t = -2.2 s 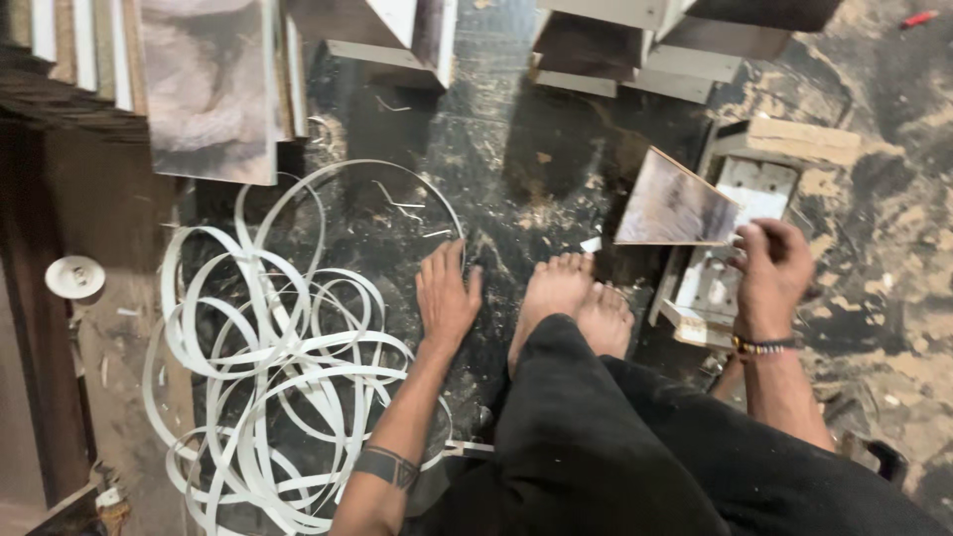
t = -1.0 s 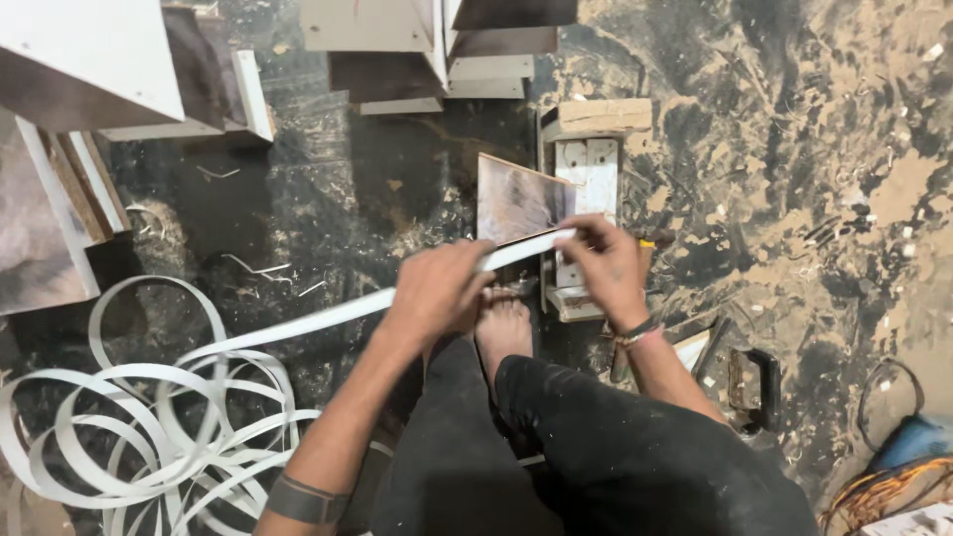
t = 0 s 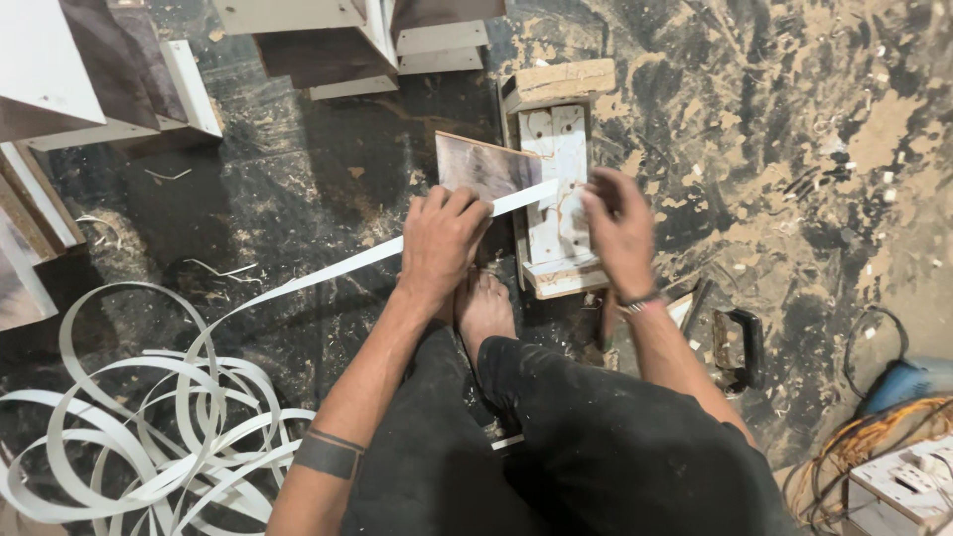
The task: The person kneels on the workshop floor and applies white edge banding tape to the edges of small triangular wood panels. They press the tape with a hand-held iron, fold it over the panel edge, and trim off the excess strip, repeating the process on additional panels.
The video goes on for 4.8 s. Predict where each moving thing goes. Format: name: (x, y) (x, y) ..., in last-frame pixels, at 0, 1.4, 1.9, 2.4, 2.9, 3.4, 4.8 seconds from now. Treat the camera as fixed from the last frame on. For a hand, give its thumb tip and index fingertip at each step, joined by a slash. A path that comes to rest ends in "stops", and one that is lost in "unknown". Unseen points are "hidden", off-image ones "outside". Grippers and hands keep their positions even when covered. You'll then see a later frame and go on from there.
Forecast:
long tangled white edge banding tape: (164, 409) (134, 460) (118, 471) (117, 474) (116, 486) (112, 490) (147, 439)
metal clothes iron with black handle: (730, 348) (563, 200) (476, 207) (444, 219) (447, 227) (446, 228) (716, 340)
left hand: (487, 223)/(488, 209) (491, 220)/(484, 205) (449, 242)/(440, 226) (436, 232)/(429, 229) (441, 226)/(433, 224) (443, 233)/(438, 229) (467, 231)/(467, 206)
right hand: (585, 197)/(594, 173) (556, 204)/(597, 188) (482, 213)/(521, 194) (450, 210)/(490, 188) (451, 202)/(489, 173) (450, 202)/(491, 178) (720, 324)/(741, 327)

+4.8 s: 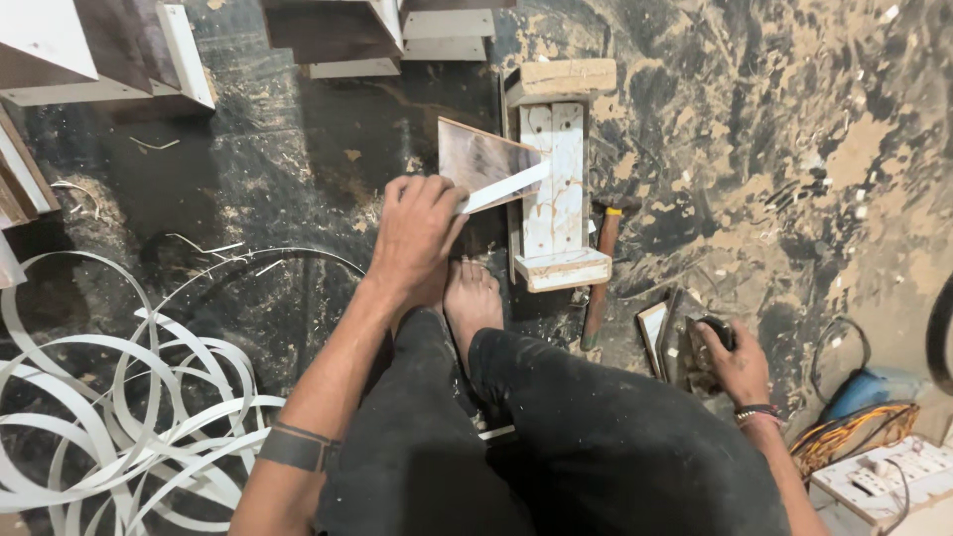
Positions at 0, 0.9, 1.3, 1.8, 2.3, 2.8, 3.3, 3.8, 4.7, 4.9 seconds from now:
small trapezoid laminated wood panel piece: (482, 161) (481, 163) (476, 159) (475, 161) (472, 157) (479, 163) (525, 155) (464, 166) (458, 170) (457, 170)
left hand: (463, 219)/(464, 194) (462, 220)/(463, 195) (464, 219)/(462, 197) (463, 221)/(461, 202) (443, 232)/(458, 206) (456, 226)/(456, 207) (447, 213)/(441, 203) (448, 213)/(444, 203) (448, 213)/(449, 207) (452, 207)/(448, 198)
right hand: (699, 327)/(718, 331) (532, 199)/(530, 167) (523, 206)/(517, 179) (516, 203)/(511, 189) (486, 230)/(472, 203) (562, 198)/(546, 181) (430, 152)/(431, 107) (475, 138)/(481, 87) (460, 137)/(468, 107) (451, 140)/(462, 113)

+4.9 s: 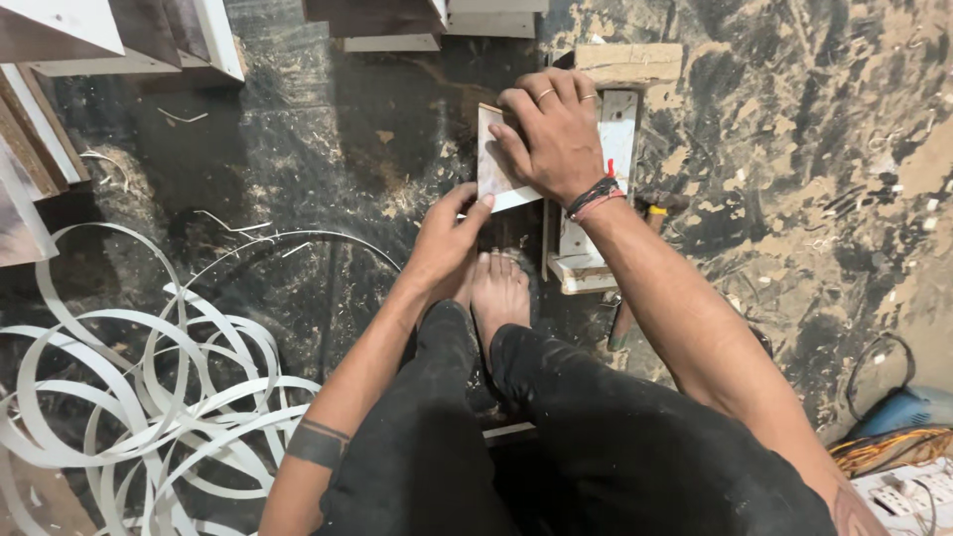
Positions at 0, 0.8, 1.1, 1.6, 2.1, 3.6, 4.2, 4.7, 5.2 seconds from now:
small trapezoid laminated wood panel piece: (499, 164) (525, 161) (526, 158) (527, 158) (524, 168) (528, 164) (532, 177) stops
left hand: (488, 200)/(483, 188) (494, 197)/(483, 185) (492, 196)/(487, 190) (485, 194)/(491, 185) (484, 204)/(485, 184) (478, 212)/(479, 185) (492, 224)/(494, 195) (497, 181)/(491, 140) (336, 249)/(336, 230)
right hand: (494, 129)/(507, 100) (611, 138)/(616, 134) (580, 164)/(584, 161) (581, 165)/(582, 170) (580, 173)/(604, 174) (583, 174)/(579, 169) (581, 201)/(586, 175) (584, 181)/(582, 177) (616, 175)/(608, 168)

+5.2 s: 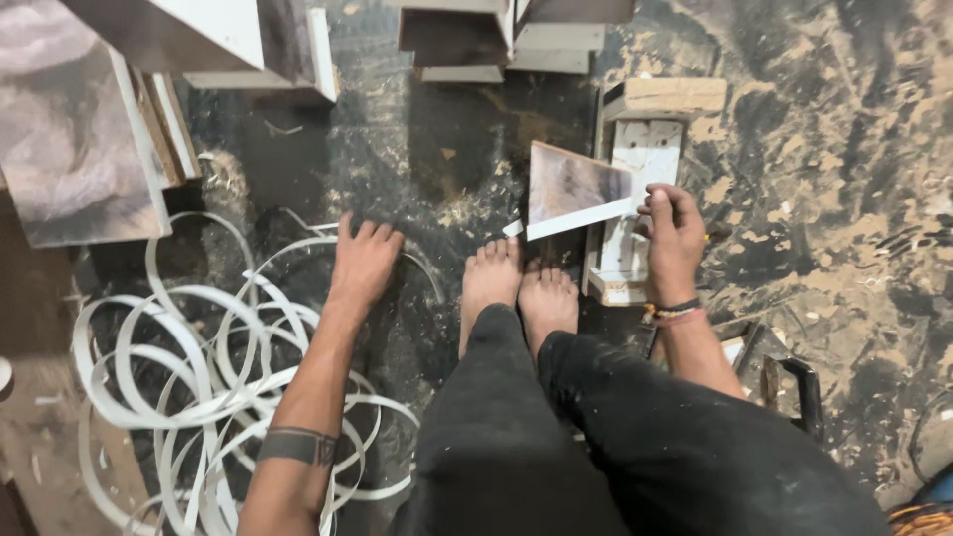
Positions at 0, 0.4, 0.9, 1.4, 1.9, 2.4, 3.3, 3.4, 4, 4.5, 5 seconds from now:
long tangled white edge banding tape: (216, 372) (241, 346) (294, 359) (250, 358) (220, 311) (259, 288) (271, 286) (270, 286) (254, 294) (231, 295) (223, 288)
metal clothes iron with black handle: (789, 392) (789, 392) (789, 392) (789, 392) (789, 392) (789, 392) (789, 392) (789, 392) (781, 390) (778, 344) (682, 187)
left hand: (394, 252)/(396, 235) (485, 230)/(488, 212) (311, 209)/(318, 171) unknown
right hand: (659, 197)/(652, 191) (595, 218)/(580, 210) (660, 202)/(659, 197) (609, 209)/(603, 202) (630, 189)/(628, 181) (631, 181)/(642, 164) (623, 188)/(629, 173) (621, 188)/(628, 172) (808, 349)/(818, 348) (801, 324)/(802, 330) (674, 195)/(708, 191)

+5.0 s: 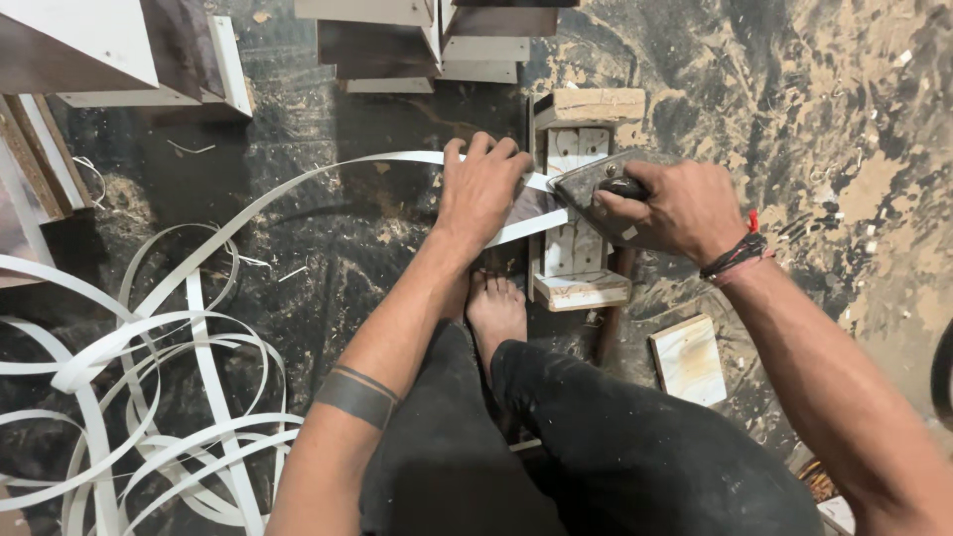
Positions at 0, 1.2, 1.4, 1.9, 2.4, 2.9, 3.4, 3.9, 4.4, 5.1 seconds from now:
long tangled white edge banding tape: (127, 345) (112, 348) (110, 346) (115, 343) (116, 350) (126, 363) (113, 357) (129, 373) (137, 361) (137, 361)
metal clothes iron with black handle: (614, 195) (551, 177) (566, 177) (550, 169) (528, 165) (522, 162) (522, 161) (522, 163) (528, 164) (705, 305)
left hand: (512, 182)/(524, 167) (470, 167)/(477, 158) (469, 160)/(480, 157) (468, 167)/(484, 154) (462, 160)/(458, 153) (470, 158)/(465, 150) (467, 155)/(465, 151) (432, 185)/(432, 172) (451, 176)/(450, 148) (480, 168)/(489, 152)
right hand: (607, 201)/(636, 195) (548, 177)/(585, 168) (568, 179)/(600, 167) (557, 189)/(587, 165) (532, 180)/(575, 162) (527, 175)/(572, 160) (528, 176)/(573, 163) (526, 173)/(573, 162) (530, 175)/(573, 164) (729, 266)/(732, 286)

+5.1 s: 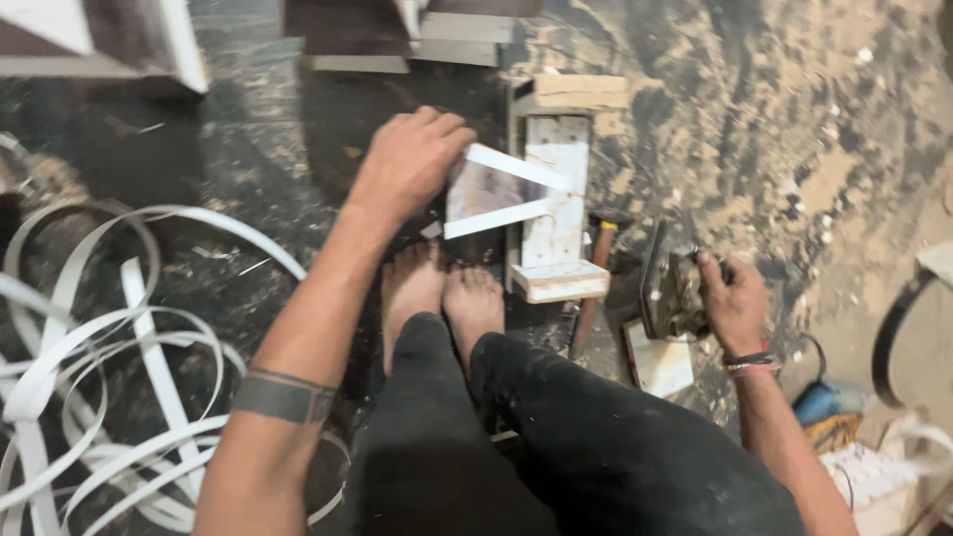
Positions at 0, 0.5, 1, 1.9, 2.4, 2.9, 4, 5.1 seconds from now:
metal clothes iron with black handle: (679, 295) (685, 355) (715, 347) stops
right hand: (701, 257)/(702, 276) (696, 319)/(710, 318) (522, 180)/(528, 159) (512, 168)/(522, 161) (511, 168)/(521, 164) (520, 175)/(526, 164) (491, 123)/(503, 145) (536, 100)/(528, 141)

